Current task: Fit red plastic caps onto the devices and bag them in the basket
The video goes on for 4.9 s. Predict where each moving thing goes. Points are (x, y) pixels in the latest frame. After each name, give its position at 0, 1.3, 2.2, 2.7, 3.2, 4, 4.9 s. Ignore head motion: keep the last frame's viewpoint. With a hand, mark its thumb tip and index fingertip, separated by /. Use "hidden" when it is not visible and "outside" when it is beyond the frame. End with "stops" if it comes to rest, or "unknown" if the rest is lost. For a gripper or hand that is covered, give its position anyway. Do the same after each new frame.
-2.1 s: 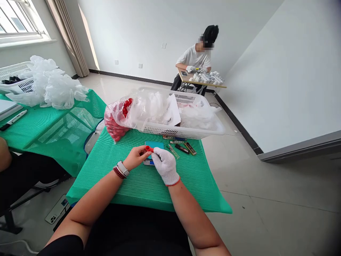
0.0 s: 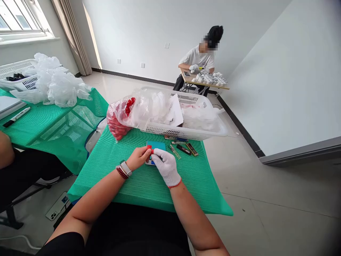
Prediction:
left hand: (152, 149)/(149, 158) (155, 151)/(152, 156) (156, 152)/(150, 160) (154, 150)/(151, 155) (155, 152)/(155, 151) stops

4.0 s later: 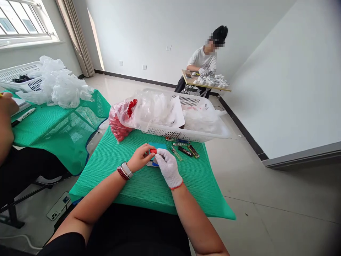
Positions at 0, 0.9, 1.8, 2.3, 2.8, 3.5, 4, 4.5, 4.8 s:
red plastic elbow cap: (153, 151) (153, 151) (153, 152) (153, 153) (154, 154) (150, 147) (150, 146) (150, 145) (159, 142)
left hand: (156, 153)/(157, 153) (156, 152)/(157, 151) (156, 152)/(155, 155) (157, 154)/(155, 156) (157, 154)/(156, 157) (152, 145)/(152, 152) (151, 144)/(151, 151) (151, 145)/(151, 148) (162, 145)/(160, 141)
right hand: (157, 155)/(153, 153) (156, 153)/(155, 151) (156, 154)/(153, 153) (155, 155)/(153, 157) (156, 155)/(157, 159) (164, 131)/(166, 135) (155, 105)/(156, 101) (175, 89)/(176, 87) (180, 96)/(176, 99)

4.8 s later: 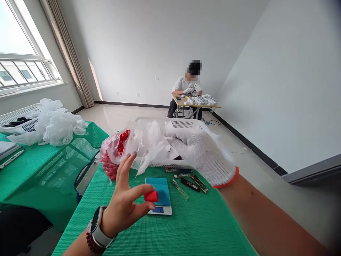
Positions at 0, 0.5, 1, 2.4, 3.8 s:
red plastic elbow cap: (151, 196) (146, 197) (157, 236) (153, 249) hidden
small translucent plastic bag: (155, 150) (153, 196) (173, 246) (162, 238) (178, 210)
left hand: (154, 203)/(153, 192) (148, 206)/(152, 197) (157, 248)/(163, 234) outside/(153, 234) (148, 217)/(161, 207)
right hand: (168, 137)/(165, 138) (179, 183)/(169, 175) (187, 206)/(176, 198) (194, 212)/(181, 210) (206, 187)/(213, 201)

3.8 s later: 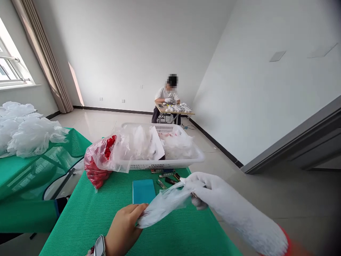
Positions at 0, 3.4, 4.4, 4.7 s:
small translucent plastic bag: (164, 203) (184, 141) stops
red plastic elbow cap: hidden (141, 175) (146, 187) (146, 187)
left hand: (137, 218)/(149, 206) (126, 183)/(125, 189) (126, 181)/(124, 181) (127, 186)/(128, 178)
right hand: (183, 178)/(190, 189) (142, 178)/(137, 170) (167, 175)/(164, 170) (160, 177)/(156, 175)

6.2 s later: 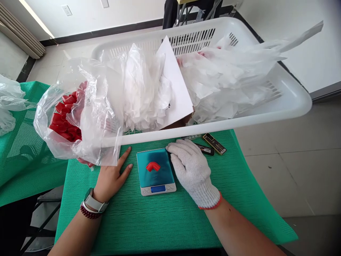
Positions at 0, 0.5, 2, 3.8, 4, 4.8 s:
red plastic elbow cap: (153, 166) (153, 166) (153, 169) (148, 175) (150, 175) (152, 178)
slim clear greenish case: hidden hidden hidden hidden (200, 163) (199, 181)
left hand: (129, 164)/(129, 147) (129, 164)/(129, 147) (154, 174)/(155, 164) (151, 180)/(149, 174) (153, 180)/(151, 174) (156, 184)/(155, 178)
right hand: (173, 152)/(166, 149) (172, 153)/(166, 149) (184, 162)/(179, 152) unknown

